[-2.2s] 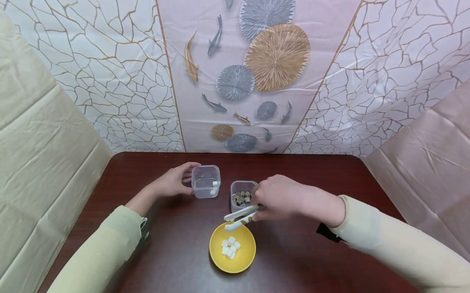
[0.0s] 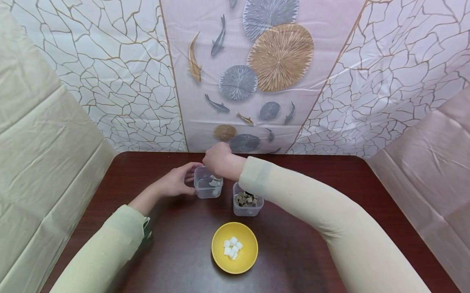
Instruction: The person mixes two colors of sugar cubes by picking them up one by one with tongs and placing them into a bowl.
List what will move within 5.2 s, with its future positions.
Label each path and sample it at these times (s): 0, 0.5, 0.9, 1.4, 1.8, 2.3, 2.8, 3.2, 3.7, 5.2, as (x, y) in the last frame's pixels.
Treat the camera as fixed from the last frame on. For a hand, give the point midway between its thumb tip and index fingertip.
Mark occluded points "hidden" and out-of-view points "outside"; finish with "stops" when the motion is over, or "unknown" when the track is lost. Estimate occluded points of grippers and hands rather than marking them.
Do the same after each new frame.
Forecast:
white tongs: (216, 179) (215, 181) (212, 179) (216, 172) (229, 185) (238, 228) (234, 237) (235, 229) (230, 188) (217, 180)
white sugar cube: hidden hidden hidden (210, 177) (216, 191) (225, 237) (222, 248) (222, 253) stops
right hand: (218, 167) (214, 168) (215, 166) (233, 169) (250, 184) (260, 224) (256, 233) (256, 225) (250, 189) (222, 170)

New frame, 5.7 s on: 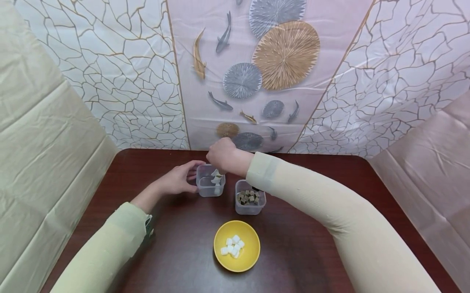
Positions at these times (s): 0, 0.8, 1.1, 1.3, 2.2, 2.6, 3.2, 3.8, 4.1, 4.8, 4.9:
white tongs: (217, 176) (217, 179) (216, 176) (216, 175) (214, 177) (216, 171) (233, 184) (246, 213) (250, 225) (247, 215) (244, 205)
white sugar cube: hidden hidden hidden hidden (212, 182) (211, 178) (219, 191) (232, 221) (238, 233) (247, 242) (247, 242)
right hand: (223, 166) (224, 168) (224, 166) (225, 165) (223, 168) (230, 167) (254, 181) (267, 209) (271, 220) (268, 210) (265, 201)

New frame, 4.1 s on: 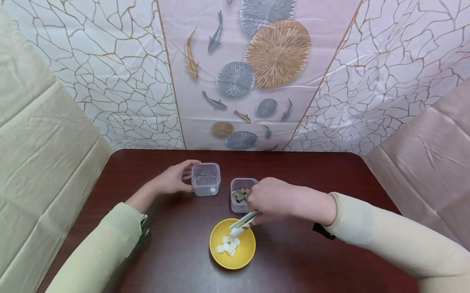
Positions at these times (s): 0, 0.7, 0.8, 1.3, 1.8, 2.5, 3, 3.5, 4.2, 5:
white tongs: (245, 222) (242, 212) (238, 203) (221, 171) (215, 172) (214, 178) (213, 176) (213, 177) (212, 175) (228, 182)
white sugar cube: (234, 231) (243, 240) stops
right hand: (265, 218) (262, 207) (259, 199) (240, 171) (232, 168) (226, 170) (223, 168) (220, 169) (223, 167) (248, 180)

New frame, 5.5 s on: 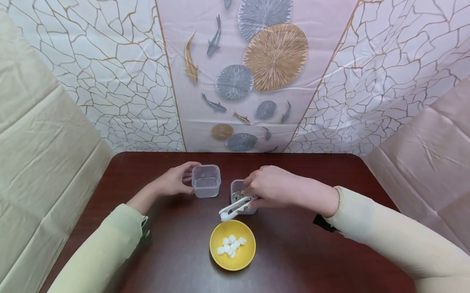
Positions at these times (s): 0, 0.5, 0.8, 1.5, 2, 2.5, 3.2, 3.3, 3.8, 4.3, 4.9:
white tongs: (236, 208) (242, 228) (241, 232) (250, 229) (258, 223) (266, 219) (268, 215) (268, 215) (267, 212) (267, 196) (268, 195)
white sugar cube: (224, 216) (229, 238) (229, 241) stops
left hand: (203, 177) (203, 177) (203, 177) (203, 175) (205, 173) (230, 183) (244, 191) stops
right hand: (257, 204) (261, 223) (261, 227) (267, 225) (271, 221) (281, 219) (286, 215) (286, 215) (285, 212) (287, 199) (287, 197)

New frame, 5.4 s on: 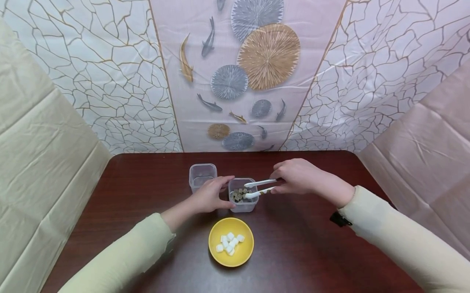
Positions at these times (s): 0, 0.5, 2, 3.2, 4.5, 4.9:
white tongs: (261, 188) (248, 190) (245, 194) (246, 193) (250, 191) (254, 204)
brown sugar cube: hidden hidden hidden hidden (237, 195) (237, 211)
right hand: (279, 189) (265, 189) (260, 192) (262, 190) (270, 189) (273, 203)

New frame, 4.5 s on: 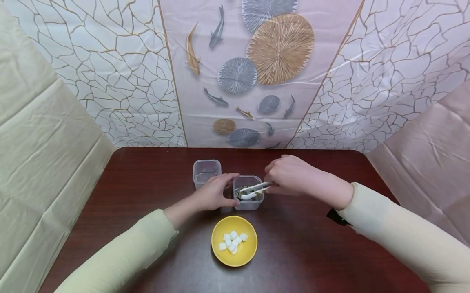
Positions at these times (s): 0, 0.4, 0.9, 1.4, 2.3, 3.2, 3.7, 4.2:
white tongs: (256, 190) (260, 205) (251, 229) (242, 231) (265, 189) (252, 193) stops
brown sugar cube: (242, 194) (242, 210) (237, 236) (227, 237) (228, 254) stops
right hand: (276, 189) (280, 204) (270, 225) (261, 226) (286, 190) (270, 190) stops

